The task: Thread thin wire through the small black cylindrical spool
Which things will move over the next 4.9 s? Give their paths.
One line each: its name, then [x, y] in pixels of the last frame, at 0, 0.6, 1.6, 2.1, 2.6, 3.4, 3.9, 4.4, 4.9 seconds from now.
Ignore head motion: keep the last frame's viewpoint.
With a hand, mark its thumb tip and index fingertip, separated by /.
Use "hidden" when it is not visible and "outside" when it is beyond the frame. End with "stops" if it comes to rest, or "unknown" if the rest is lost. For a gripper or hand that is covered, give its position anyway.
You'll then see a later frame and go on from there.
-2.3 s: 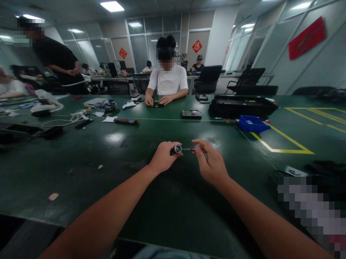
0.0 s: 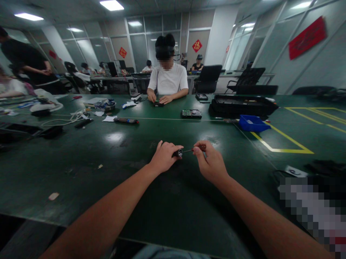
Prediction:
black cylinder with silver rim: [178, 153] [179, 154] [177, 150] [180, 154] [181, 155] [182, 157] [183, 158] [176, 148] [177, 149]
thin red-handled screwdriver: [195, 150] [197, 148] [188, 162] [192, 154] [191, 152] [192, 152] [194, 152] [197, 149] [193, 148]
left hand: [180, 157]/[183, 147] [180, 159]/[183, 149] [179, 154]/[179, 145] [184, 158]/[186, 150] [184, 159]/[188, 152] [182, 160]/[190, 154] [183, 162]/[190, 154] [180, 152]/[181, 144] [181, 153]/[182, 145]
right hand: [195, 147]/[194, 147] [195, 148]/[194, 148] [185, 163]/[183, 164] [188, 153]/[184, 153] [187, 154]/[185, 151] [186, 157]/[190, 149] [190, 156]/[188, 145] [200, 145]/[195, 146] [195, 148]/[192, 146]

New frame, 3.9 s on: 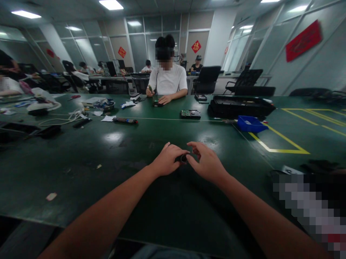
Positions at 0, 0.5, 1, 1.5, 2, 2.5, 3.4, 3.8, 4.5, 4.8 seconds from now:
black cylinder with silver rim: [182, 158] [175, 148] stops
left hand: [182, 162]/[189, 154] [180, 152]/[180, 144] [181, 153]/[181, 145] [181, 153]/[182, 145] [182, 153]/[181, 145] stops
right hand: [190, 156]/[187, 145] [199, 145]/[194, 146] [195, 148]/[191, 146] [191, 149]/[194, 152] [188, 153]/[189, 149] [194, 149]/[192, 145] [198, 145]/[194, 144] [189, 151]/[200, 160] [191, 153]/[188, 151] [191, 153]/[187, 151]

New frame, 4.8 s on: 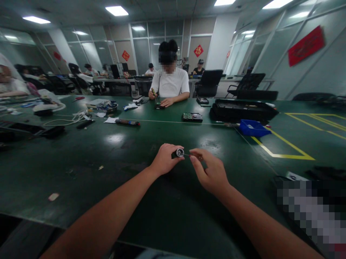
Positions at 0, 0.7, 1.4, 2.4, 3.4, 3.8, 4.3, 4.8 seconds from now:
thin red-handled screwdriver: [195, 156] [200, 150] [197, 157] [194, 155] [199, 150] [197, 155] stops
right hand: [193, 157]/[189, 155] [206, 145]/[202, 146] [191, 154]/[200, 162] [197, 153]/[193, 148] [205, 145]/[201, 146] [193, 152]/[204, 162] [193, 155]/[191, 154] [197, 153]/[195, 146]

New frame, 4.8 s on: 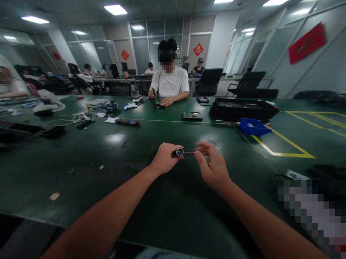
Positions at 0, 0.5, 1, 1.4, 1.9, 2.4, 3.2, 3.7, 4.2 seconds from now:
right hand: [196, 152]/[195, 145] [205, 141]/[201, 147] [203, 144]/[199, 146] [200, 146]/[197, 147] [194, 151]/[197, 153] [199, 147]/[197, 147] [203, 144]/[199, 146] [197, 150]/[194, 149] [198, 149]/[194, 151]

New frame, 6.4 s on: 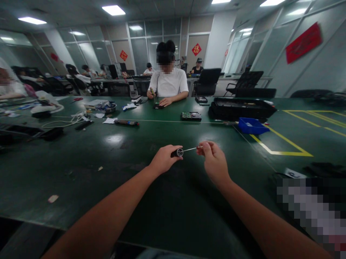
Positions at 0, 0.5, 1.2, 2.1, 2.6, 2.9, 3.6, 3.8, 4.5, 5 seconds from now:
right hand: [205, 142]/[200, 144] [202, 144]/[199, 145] [199, 146]/[197, 144] [195, 146]/[198, 153] [198, 146]/[196, 146] [209, 139]/[205, 143] [197, 148]/[195, 147] [197, 148]/[195, 148] [199, 146]/[197, 146] [201, 146]/[199, 147]

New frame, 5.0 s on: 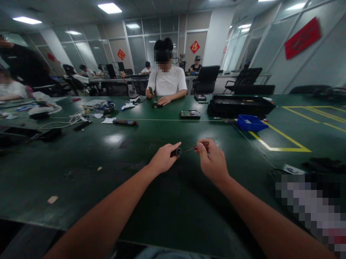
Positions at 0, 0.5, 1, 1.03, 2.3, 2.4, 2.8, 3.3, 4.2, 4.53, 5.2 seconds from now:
left hand: [178, 155]/[182, 142] [179, 157]/[181, 144] [179, 158]/[182, 152] [179, 158]/[182, 151] [183, 156]/[184, 147] [184, 158]/[186, 149] [186, 160]/[188, 151] [183, 155]/[183, 145] stops
right hand: [199, 144]/[197, 145] [198, 144]/[196, 145] [198, 145]/[196, 147] [198, 145]/[196, 146] [187, 152]/[185, 149] [187, 152]/[184, 150] [187, 153]/[185, 147] [200, 144]/[193, 143] [198, 143]/[198, 140] [193, 146]/[201, 153] [200, 144]/[196, 142]

